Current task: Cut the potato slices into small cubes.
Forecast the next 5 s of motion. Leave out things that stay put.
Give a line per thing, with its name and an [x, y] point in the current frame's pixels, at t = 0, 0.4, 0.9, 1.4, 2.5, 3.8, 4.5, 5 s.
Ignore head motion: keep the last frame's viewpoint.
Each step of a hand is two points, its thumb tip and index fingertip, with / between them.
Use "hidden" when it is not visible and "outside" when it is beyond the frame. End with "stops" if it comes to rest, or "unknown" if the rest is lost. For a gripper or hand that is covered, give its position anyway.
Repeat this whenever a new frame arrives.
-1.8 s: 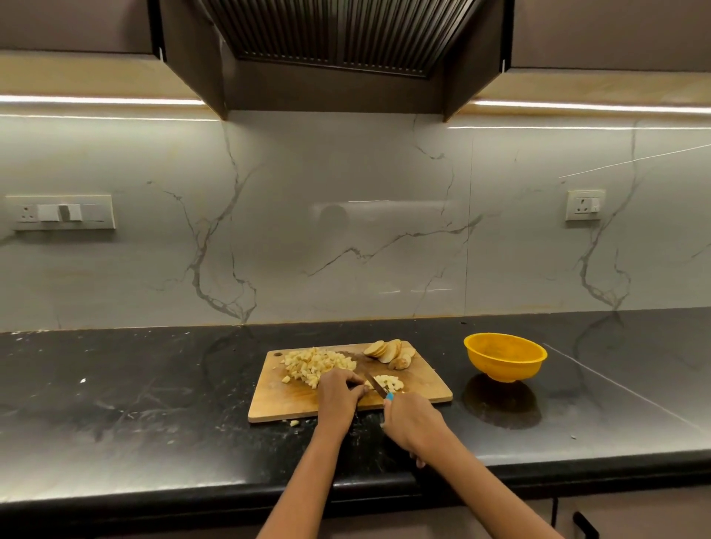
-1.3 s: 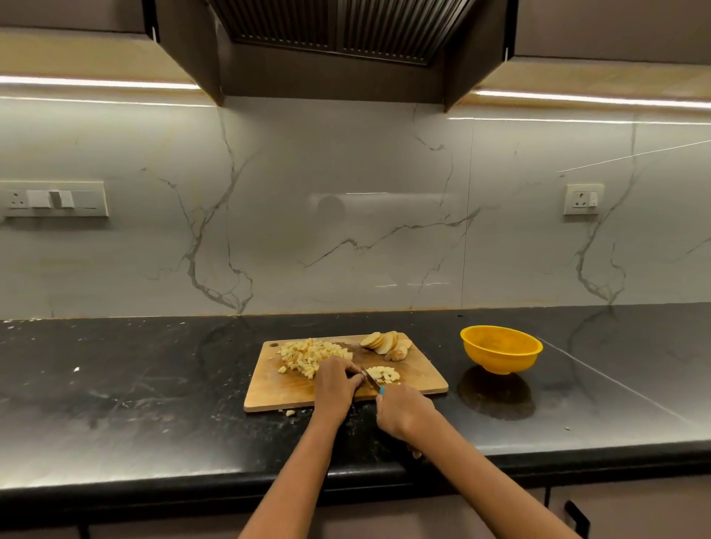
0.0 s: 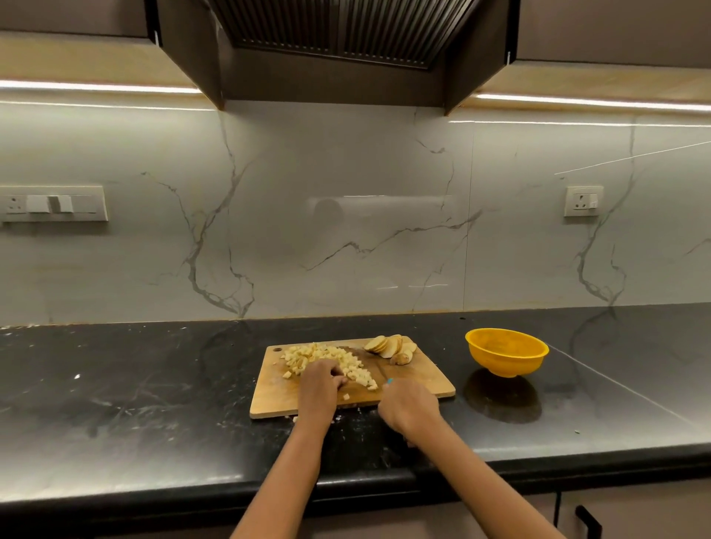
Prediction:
knife with blue handle: [388, 381] [378, 368] [393, 336] [415, 312] [410, 304] [413, 304] [416, 316] [412, 361]
small batch of potato cubes: [362, 377] [356, 378] [357, 376] [348, 363] hidden hidden hidden hidden
round potato slices: [375, 343] [375, 343] [375, 343] [375, 343] [375, 343] [374, 342] [383, 357] [386, 378]
left hand: [345, 373]/[345, 375] [349, 379]/[345, 370] [346, 362]/[356, 353] [346, 348]/[345, 346] [348, 331]/[352, 328] [380, 349]/[377, 333] [390, 374]/[392, 334] [392, 385]/[385, 361]
right hand: [393, 395]/[391, 400] [379, 376]/[377, 391] [392, 341]/[392, 358] [412, 316]/[409, 331] [401, 308]/[406, 316] [406, 307]/[410, 317] [417, 312]/[409, 331] [412, 351]/[412, 377]

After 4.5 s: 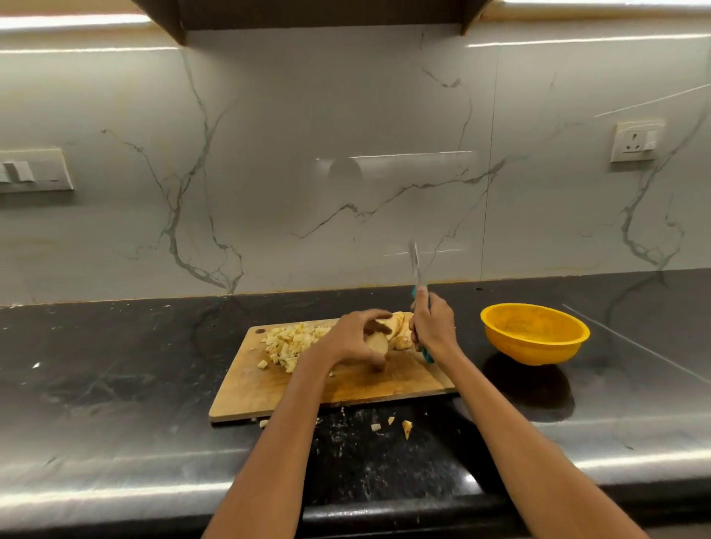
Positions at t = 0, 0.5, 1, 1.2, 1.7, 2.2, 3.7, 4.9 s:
knife with blue handle: [419, 290] [411, 348] [414, 384] [404, 377] [423, 409] [411, 389] [397, 384] [394, 385]
round potato slices: [377, 342] [378, 370] stops
left hand: [387, 361]/[390, 312] [388, 375]/[381, 345] [389, 377]/[373, 355] [388, 375]/[374, 353] [387, 374]/[372, 354] [382, 372]/[370, 354] [374, 369]/[365, 356] [363, 367]/[363, 359]
right hand: [421, 285]/[410, 308] [411, 336]/[411, 368] [410, 376]/[422, 417] [409, 380]/[416, 400] [423, 420]/[434, 429] [411, 388]/[425, 431] [395, 387]/[409, 429] [390, 386]/[406, 425]

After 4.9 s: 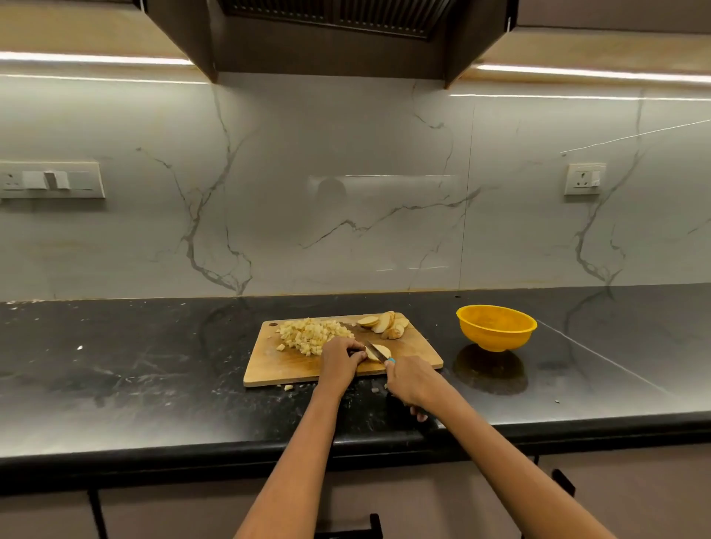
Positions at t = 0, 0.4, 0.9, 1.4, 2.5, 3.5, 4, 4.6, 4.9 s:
knife with blue handle: [389, 361] [381, 357] [386, 360] [400, 379] [424, 362] [409, 363] [400, 361] [404, 362] [396, 356]
round potato slices: [377, 352] [375, 351] [380, 352] [382, 353] [391, 356] stops
left hand: [364, 350]/[363, 345] [366, 352]/[366, 349] [375, 361]/[372, 352] [374, 360]/[369, 352] [390, 360]/[378, 364] [389, 351]/[389, 354] [391, 355]/[387, 364] [387, 355]/[386, 359] [386, 355]/[381, 368]
right hand: [386, 361]/[398, 392] [384, 367]/[391, 386] [388, 369]/[400, 395] [402, 385]/[417, 406] [423, 363]/[432, 389] [410, 362]/[421, 386] [405, 377]/[410, 375] [406, 366]/[412, 383] [398, 368]/[404, 390]

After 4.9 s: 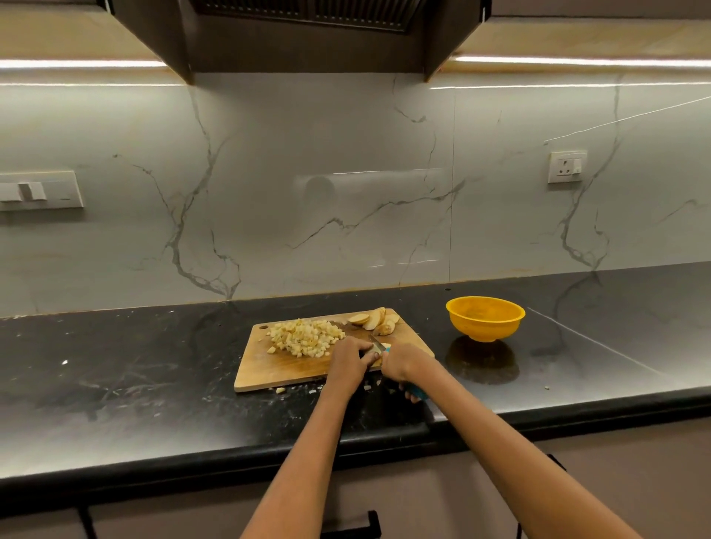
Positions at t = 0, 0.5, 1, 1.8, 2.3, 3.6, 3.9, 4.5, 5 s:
knife with blue handle: [387, 352] [402, 373] [391, 358] [382, 352] [402, 363] [398, 356] [387, 361] [382, 361] [391, 356]
left hand: [377, 352]/[372, 365] [380, 350]/[376, 346] [373, 350]/[368, 342] [373, 350]/[367, 342] [369, 351]/[364, 341] [356, 348]/[355, 339] [362, 351]/[358, 344] [366, 349]/[363, 346] [352, 348]/[353, 341]
right hand: [390, 364]/[397, 386] [406, 384]/[412, 386] [389, 361]/[401, 382] [386, 362]/[392, 381] [399, 363]/[409, 382] [397, 357]/[408, 388] [385, 363]/[400, 392] [381, 370]/[396, 394] [390, 356]/[397, 384]

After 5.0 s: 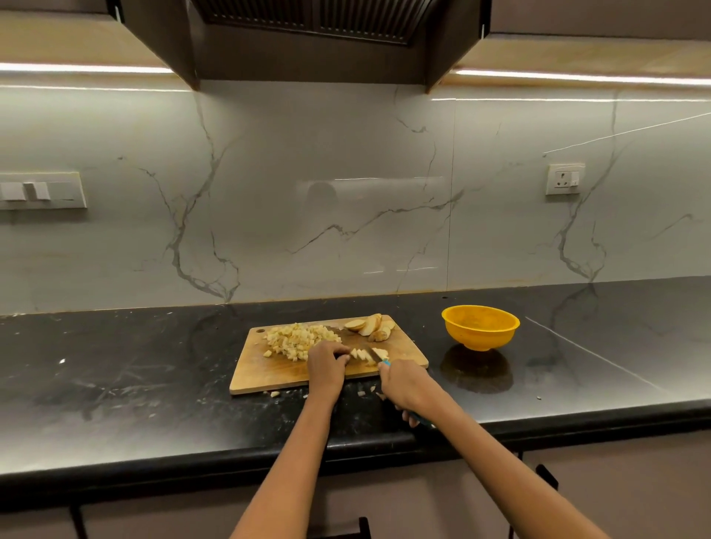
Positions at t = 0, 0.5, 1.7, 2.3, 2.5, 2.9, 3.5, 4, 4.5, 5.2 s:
knife with blue handle: [386, 362] [384, 366] [349, 339] [374, 299] [378, 295] [387, 291] [391, 281] stops
round potato slices: [368, 355] [367, 355] [330, 344] [331, 338] [330, 337] [331, 336] hidden hidden hidden hidden
left hand: [348, 354]/[348, 346] [368, 363]/[354, 356] [325, 349]/[321, 347] [328, 330]/[325, 328] [324, 320]/[325, 313] [326, 321]/[334, 318] [355, 314]/[347, 305] [363, 323]/[357, 307] [364, 327]/[362, 311] [369, 316]/[359, 298]
right hand: [384, 363]/[390, 390] [387, 375]/[389, 394] [348, 346]/[347, 365] [370, 302]/[369, 321] [375, 299]/[373, 316] [381, 292]/[379, 308] [381, 285]/[386, 290] stops

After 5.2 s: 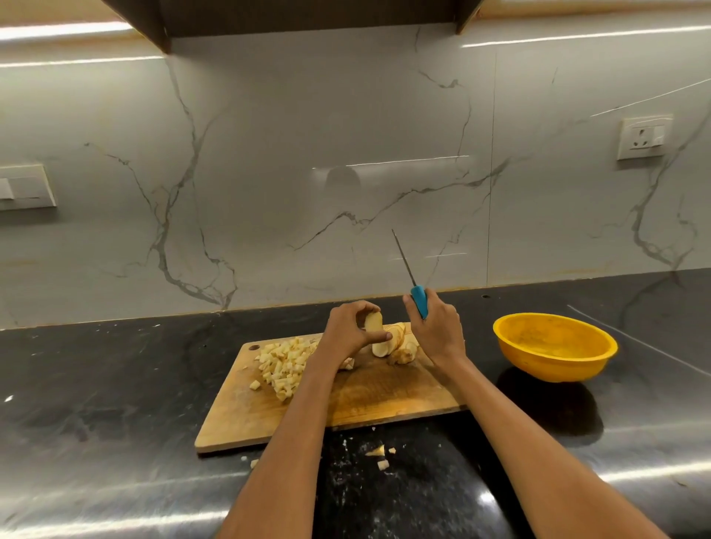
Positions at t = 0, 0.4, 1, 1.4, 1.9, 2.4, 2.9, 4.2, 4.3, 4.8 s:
knife with blue handle: [417, 288] [422, 309] [420, 401] [413, 403] [406, 412] [420, 418] [399, 395] [392, 399] [395, 406] [408, 416]
round potato slices: [373, 325] [382, 384] [384, 389] stops
left hand: [391, 332]/[377, 306] [405, 398]/[391, 359] [387, 393]/[376, 373] [388, 393]/[376, 372] [389, 393]/[377, 374] [379, 388]/[373, 374] [381, 392]/[373, 378] [375, 391]/[368, 380] [374, 391]/[369, 381] [369, 389]/[367, 380]
right hand: [406, 296]/[416, 297] [411, 314]/[411, 331] [417, 400]/[428, 436] [414, 407]/[427, 447] [407, 435]/[413, 431] [416, 430]/[432, 442] [406, 420]/[410, 433] [397, 419]/[404, 420] [396, 429]/[405, 432] [401, 424]/[417, 441]

